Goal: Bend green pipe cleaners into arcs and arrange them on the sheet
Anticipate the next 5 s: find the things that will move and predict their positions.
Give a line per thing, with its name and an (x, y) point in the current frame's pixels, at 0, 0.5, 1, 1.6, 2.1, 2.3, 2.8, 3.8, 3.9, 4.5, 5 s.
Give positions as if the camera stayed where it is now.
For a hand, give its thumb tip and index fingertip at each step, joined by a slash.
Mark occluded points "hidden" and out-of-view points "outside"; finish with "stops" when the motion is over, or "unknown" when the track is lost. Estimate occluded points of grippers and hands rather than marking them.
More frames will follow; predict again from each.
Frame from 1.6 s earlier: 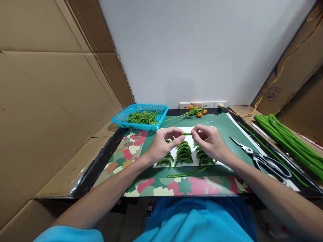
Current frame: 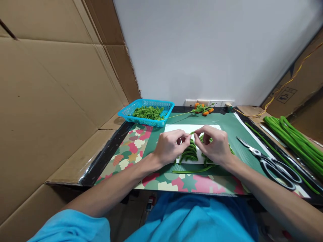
left hand: (190, 137)/(188, 143) (191, 135)/(187, 142) (189, 133)/(186, 139) (187, 132)/(189, 133) (188, 132)/(187, 133) (188, 131)/(187, 134) (185, 132)/(184, 134) (186, 135)/(185, 139) (188, 134)/(186, 139) (189, 134)/(186, 142) (190, 133)/(192, 135)
right hand: (196, 135)/(196, 138) (195, 133)/(198, 140) (196, 133)/(199, 139) (194, 131)/(195, 135) (193, 133)/(194, 137) (193, 132)/(194, 137) (192, 130)/(190, 131) (192, 130)/(189, 133) (194, 130)/(190, 133) (196, 136)/(192, 141) (196, 136)/(192, 141)

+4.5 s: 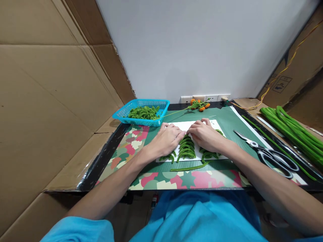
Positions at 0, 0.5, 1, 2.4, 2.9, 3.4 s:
short green pipe cleaner piece: (187, 134) (187, 134) (182, 130) stops
long green pipe cleaner: (277, 146) (277, 146) (277, 146) (262, 120) hidden hidden
left hand: (185, 132)/(183, 140) (186, 131)/(188, 132) (180, 125)/(183, 127) unknown
right hand: (193, 133)/(189, 138) (192, 134)/(189, 138) (189, 179)/(197, 172) (263, 122)/(260, 122) unknown

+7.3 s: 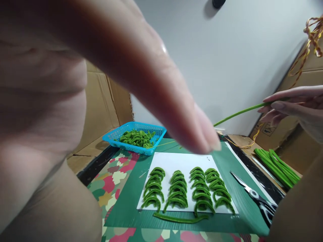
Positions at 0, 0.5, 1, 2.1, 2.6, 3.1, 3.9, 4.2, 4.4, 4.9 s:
long green pipe cleaner: (238, 113) (223, 114) (225, 110) (231, 89) (223, 91) (219, 97) (213, 90) (219, 89) (206, 101) (176, 127)
right hand: (269, 106)/(269, 99) (268, 103)/(263, 97) (269, 100)/(262, 96) (291, 86)/(290, 76) (289, 82)/(289, 72) (273, 85)/(269, 80) (291, 67)/(288, 61) (287, 70)/(286, 65) (256, 91)/(258, 87) (205, 110)/(204, 112)

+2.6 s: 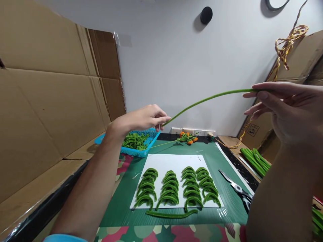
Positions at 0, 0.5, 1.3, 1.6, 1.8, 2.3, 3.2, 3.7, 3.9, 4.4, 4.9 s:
long green pipe cleaner: (207, 99) (206, 103) (199, 98) (204, 97) (193, 107) (167, 130) (167, 119) (171, 116) stops
left hand: (173, 121)/(167, 127) (169, 115)/(167, 116) (165, 103)/(166, 107) (165, 105)/(165, 108) (164, 101)/(162, 100) (180, 106)/(175, 116) (183, 112)/(176, 120) (181, 107)/(176, 120) (182, 112)/(179, 122) (182, 115)/(181, 122) (180, 113)/(177, 121)
right hand: (255, 94)/(254, 87) (246, 95)/(244, 90) (254, 84)/(253, 79) (253, 85)/(252, 81) (232, 100)/(234, 97) (192, 115)/(191, 117) (181, 112)/(180, 114) (183, 111)/(181, 113) (183, 110)/(182, 113) (180, 112)/(183, 117) (180, 114)/(182, 109)

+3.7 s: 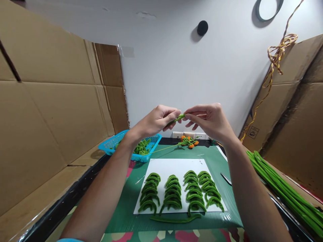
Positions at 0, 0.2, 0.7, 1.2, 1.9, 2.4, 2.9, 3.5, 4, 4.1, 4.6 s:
long green pipe cleaner: (173, 122) (174, 121) (174, 123) (173, 122) (179, 122) (183, 129) (184, 129) (183, 127) (184, 124) (185, 122) (186, 121)
left hand: (182, 113)/(178, 125) (184, 117)/(181, 126) (184, 120)/(183, 127) (181, 118)/(178, 126) (184, 123)/(180, 130) (182, 129)/(177, 136) (180, 127)/(170, 133) (174, 128)/(169, 130) (177, 120)/(168, 127) (177, 118)/(169, 126) (170, 114)/(165, 122)
right hand: (184, 116)/(183, 118) (184, 116)/(183, 118) (181, 117)/(184, 122) (181, 119)/(183, 114) (179, 116)/(187, 130) (184, 124)/(192, 133) (189, 126)/(195, 134) (192, 123)/(198, 132) (194, 122)/(198, 131) (195, 121)/(198, 130) (199, 119)/(202, 129)

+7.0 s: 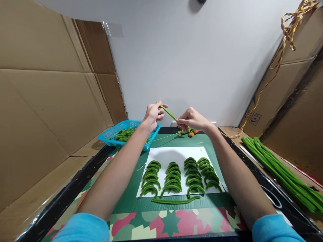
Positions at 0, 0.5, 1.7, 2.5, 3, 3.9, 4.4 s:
long green pipe cleaner: (169, 112) (168, 115) (175, 112) (173, 112) (179, 114) (188, 118) (187, 116)
left hand: (161, 102)/(166, 106) (161, 105)/(167, 108) (166, 110)/(166, 115) (155, 99)/(169, 114) (173, 116)/(172, 118) (186, 126)/(182, 129) (186, 127)/(181, 129)
right hand: (175, 121)/(181, 129) (174, 125)/(181, 132) (185, 109)/(188, 117) (184, 110)/(187, 117) (187, 108)/(188, 111) (187, 110)/(187, 112) (184, 111)/(185, 113)

